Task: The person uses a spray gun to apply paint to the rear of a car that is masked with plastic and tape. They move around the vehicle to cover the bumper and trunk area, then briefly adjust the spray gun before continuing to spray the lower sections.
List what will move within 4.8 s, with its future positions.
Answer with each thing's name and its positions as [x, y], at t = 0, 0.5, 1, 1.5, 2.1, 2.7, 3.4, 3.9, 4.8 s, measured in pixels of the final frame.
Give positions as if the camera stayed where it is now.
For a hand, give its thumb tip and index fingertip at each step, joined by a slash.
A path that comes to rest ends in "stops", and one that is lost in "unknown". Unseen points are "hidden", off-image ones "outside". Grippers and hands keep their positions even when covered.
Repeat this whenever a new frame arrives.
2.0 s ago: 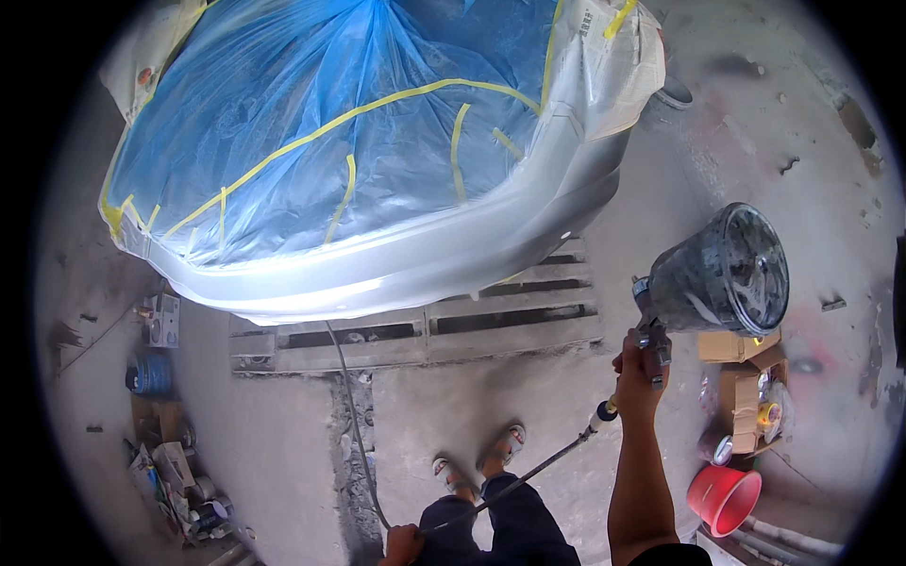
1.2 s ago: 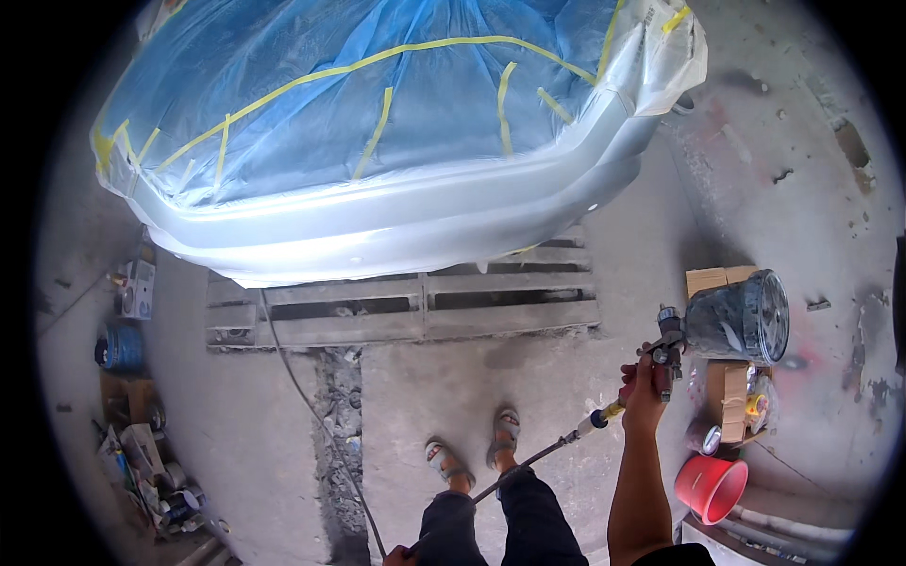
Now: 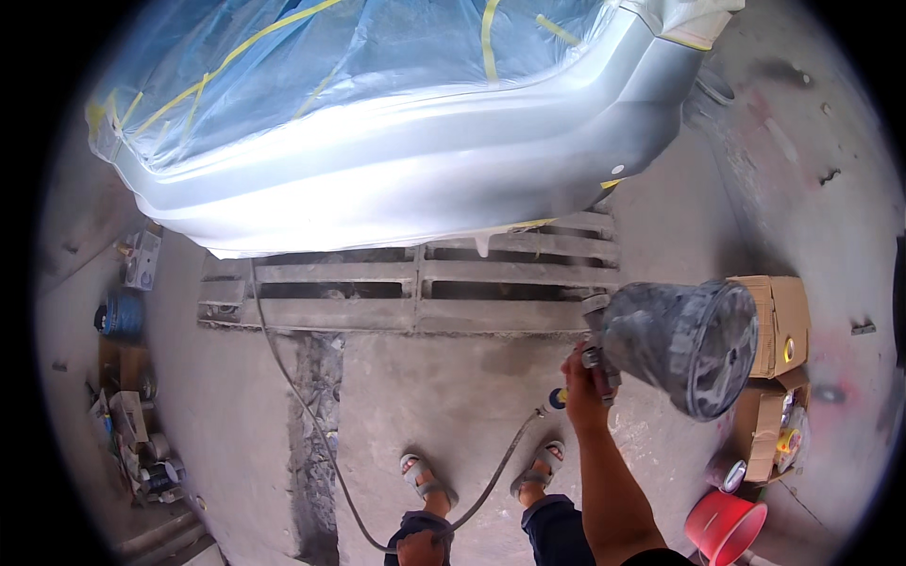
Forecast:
paint spray gun with gray cup: [644, 337] [606, 340] [581, 339] [625, 320] [512, 334] [535, 329] [660, 332] [553, 318] [669, 264]
gray air hose: [460, 522] [454, 466] [462, 452] [475, 454] [475, 453] [487, 452] [492, 447] [476, 450] [491, 432]
left hand: [443, 540]/[436, 541] [417, 486]/[409, 487] [428, 473]/[417, 472] [442, 483]/[432, 481] [449, 477]/[438, 476] [465, 476]/[459, 472] [457, 469]/[448, 465] [449, 465]/[445, 461] [450, 451]/[443, 446]
right hand: [572, 360]/[574, 351] [555, 352]/[549, 350] [536, 363]/[539, 353] [586, 341]/[590, 333] [501, 353]/[505, 343] [513, 350]/[519, 333] [610, 341]/[608, 341] [516, 357]/[512, 353] [621, 311]/[613, 312]

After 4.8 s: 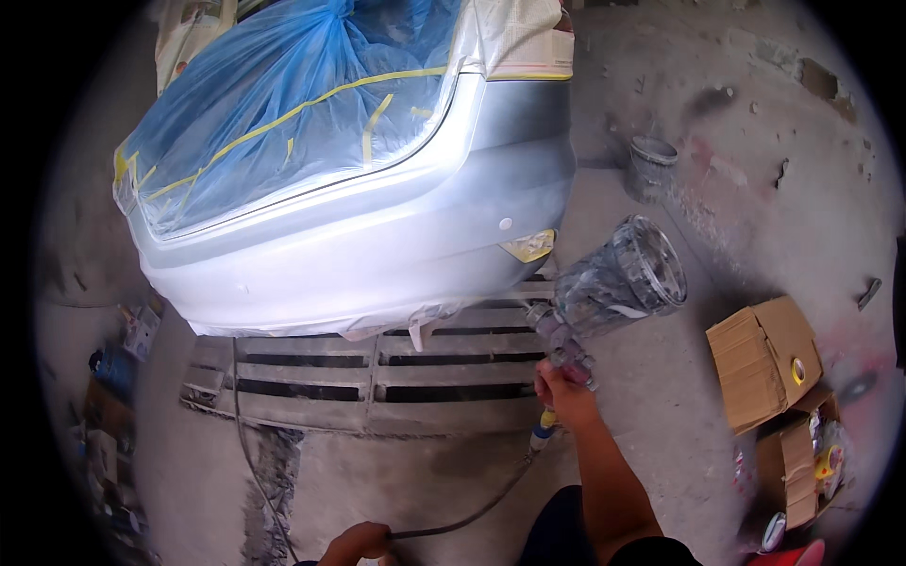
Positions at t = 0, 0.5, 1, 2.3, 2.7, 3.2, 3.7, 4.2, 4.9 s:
paint spray gun with gray cup: [587, 301] [630, 310] [640, 314] [575, 332] [589, 334] [568, 330] [539, 365] [601, 357] [518, 403]
gray air hose: [439, 531] [437, 527] [438, 524] [408, 505] [383, 497] [383, 503] [386, 512] [403, 511] [398, 537]
left hand: [388, 544]/[384, 541] [387, 551]/[379, 549] [386, 558]/[375, 559] [364, 511]/[353, 507] [347, 506]/[331, 504] [353, 515]/[333, 517] [355, 522]/[336, 523] [367, 531]/[353, 532] [368, 559]/[354, 560]
right hand: [541, 366]/[537, 371] [578, 356]/[571, 373] [594, 354]/[585, 362] [551, 381]/[544, 390] [556, 367]/[549, 378] [543, 361]/[534, 372] [514, 408]/[512, 407] [560, 387]/[555, 384] [467, 429]/[467, 424]

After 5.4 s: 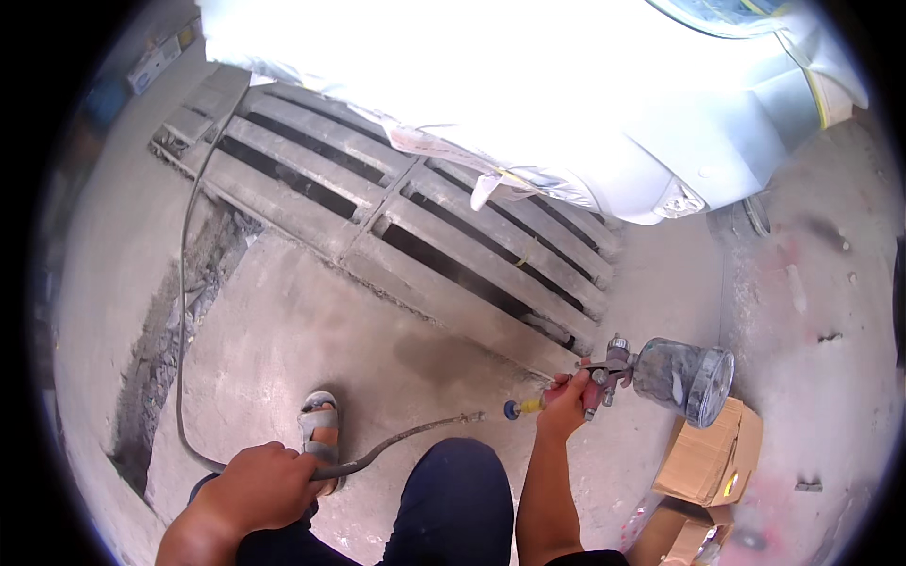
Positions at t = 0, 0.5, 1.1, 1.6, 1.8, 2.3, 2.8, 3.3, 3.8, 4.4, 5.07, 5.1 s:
paint spray gun with gray cup: [654, 372] [687, 350] [697, 330] [697, 315] [705, 330] [731, 375] [780, 367] [829, 332] [806, 335] [840, 305] [823, 252] [826, 252]
gray air hose: [368, 457] [386, 427] [380, 412] [367, 415] [370, 420] [390, 414] [357, 487] [403, 549] outside [553, 560] [634, 556] [641, 552]
left hand: [319, 491]/[301, 485] [322, 457]/[305, 440] [324, 443]/[304, 426] [294, 442]/[278, 426] [301, 444]/[285, 429] [320, 427]/[304, 411] [284, 518]/[253, 511] outside outside outside outside outside/[619, 562]
right hand: [585, 370]/[581, 362] [627, 339]/[616, 339] [650, 320]/[637, 314] [660, 312]/[643, 314] [657, 327]/[640, 329] [679, 375]/[668, 373] [742, 387]/[727, 398] [801, 359]/[787, 370] [800, 375]/[796, 391] [828, 326]/[817, 318] [833, 348]/[824, 319] [836, 347]/[826, 317]

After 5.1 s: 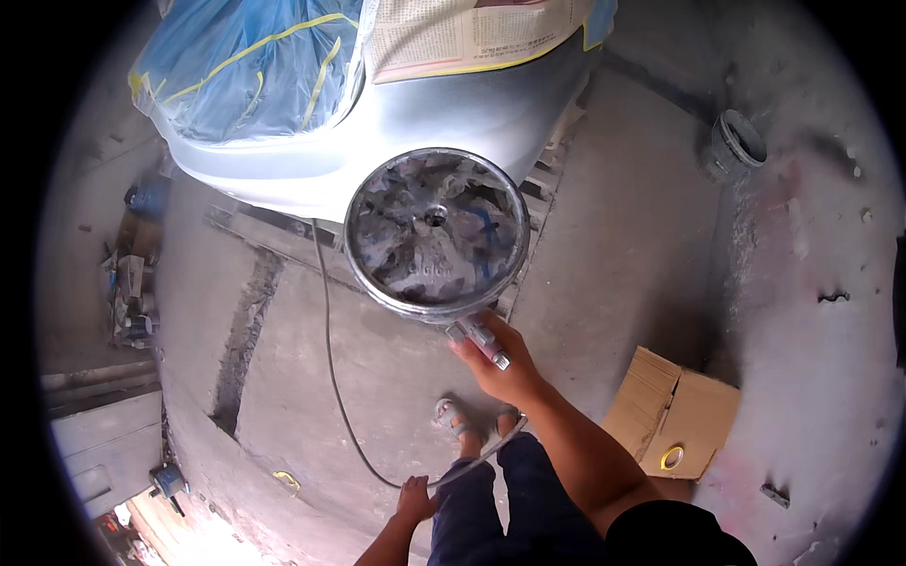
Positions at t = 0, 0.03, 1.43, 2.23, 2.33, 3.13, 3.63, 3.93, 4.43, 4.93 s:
paint spray gun with gray cup: [442, 255] [447, 254] [491, 272] [624, 280] [562, 281] [592, 258] [728, 220] [636, 140] [722, 57] [740, 93]
gray air hose: [457, 473] [450, 467] [343, 442] [391, 437] [390, 441] [394, 440] [411, 469] [462, 454] [489, 456] [580, 458]
left hand: [439, 493]/[428, 479] [442, 480]/[429, 465] [470, 387]/[461, 388] [452, 522]/[441, 515] [454, 523]/[441, 517] [444, 517]/[435, 510] [446, 511]/[436, 503] [466, 496]/[442, 458] [452, 477]/[442, 470] [530, 471]/[520, 462]
right hand: [461, 343]/[466, 313] [460, 343]/[466, 312] [446, 353]/[456, 337] [538, 324]/[555, 314] [493, 325]/[507, 315] [499, 321]/[518, 309] [620, 290]/[608, 301] [521, 274]/[524, 286] [670, 150]/[665, 170] [752, 186]/[727, 191]

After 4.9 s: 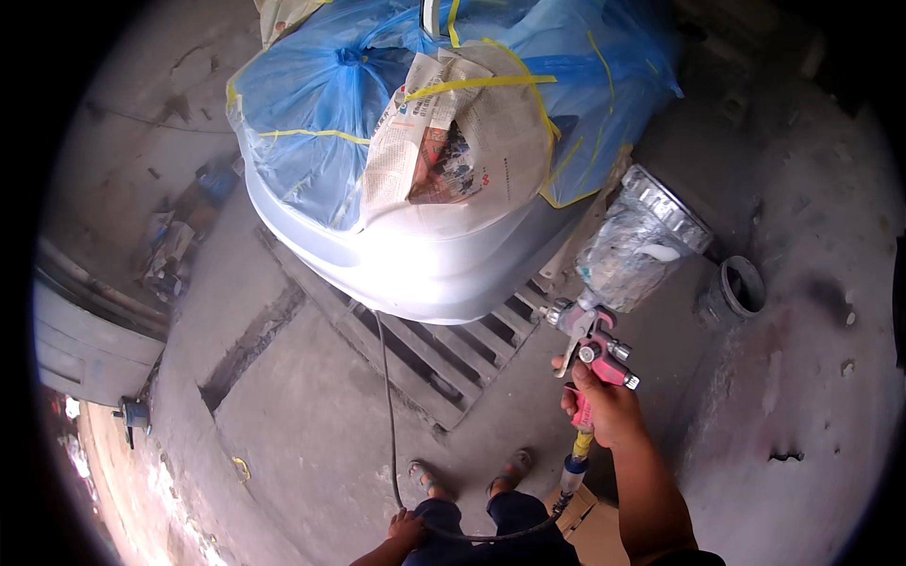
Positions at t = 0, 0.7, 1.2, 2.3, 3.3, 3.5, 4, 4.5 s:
paint spray gun with gray cup: [612, 279] [633, 299] [675, 277] [600, 403] [694, 438] [699, 423] [708, 436] [702, 436]
gray air hose: [471, 538] [490, 512] [506, 489] [479, 519] [516, 414] [519, 409] [499, 417] [499, 421]
left hand: [425, 531]/[421, 521] [451, 518]/[444, 512] [480, 503]/[468, 500] [450, 527]/[441, 522] [559, 448]/[560, 443] [616, 415]/[620, 398] [628, 421]/[640, 400] [623, 432]/[628, 413]
right hand: [581, 364]/[569, 364] [596, 354]/[596, 366] [633, 318]/[630, 328] [569, 425]/[570, 414] [636, 445]/[633, 424] [639, 438]/[638, 417] [629, 446]/[630, 434] [631, 455]/[631, 437]

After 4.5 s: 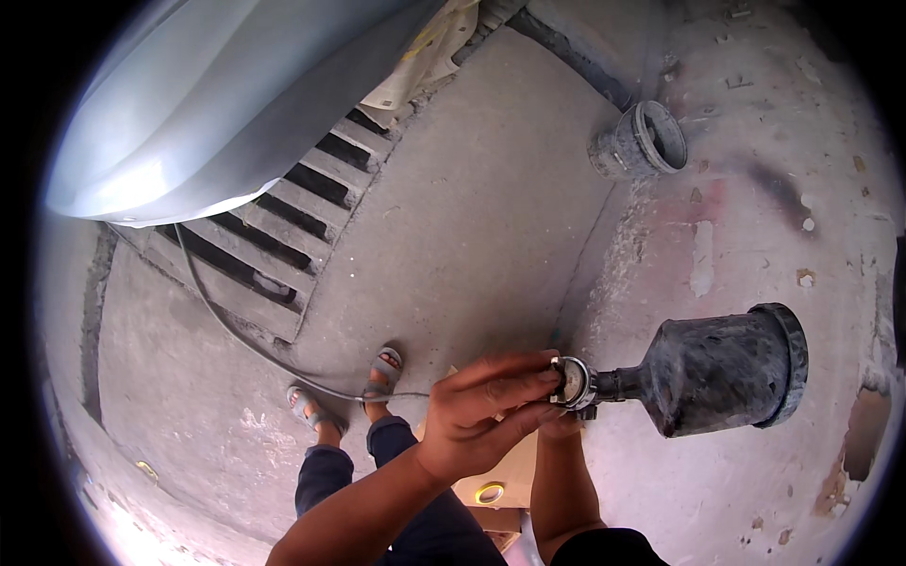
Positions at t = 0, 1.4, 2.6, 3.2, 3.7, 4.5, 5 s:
paint spray gun with gray cup: [671, 378] [631, 349] [644, 382] [647, 413] [655, 422] [641, 417] [638, 415]
gray air hose: [304, 379] [421, 353] [396, 354] [336, 367] [318, 374] [312, 386] [307, 382]
left hand: [542, 413]/[552, 382] [497, 428]/[500, 404] [481, 425]/[479, 416] [540, 401]/[554, 377] [536, 426]/[546, 420] [527, 421]/[526, 389] [524, 407]/[526, 378]
right hand: [549, 406]/[543, 369] [607, 363]/[598, 334] [576, 382]/[567, 354] [562, 412]/[561, 379] [535, 419]/[545, 393] [529, 428]/[522, 395] [534, 426]/[541, 387]

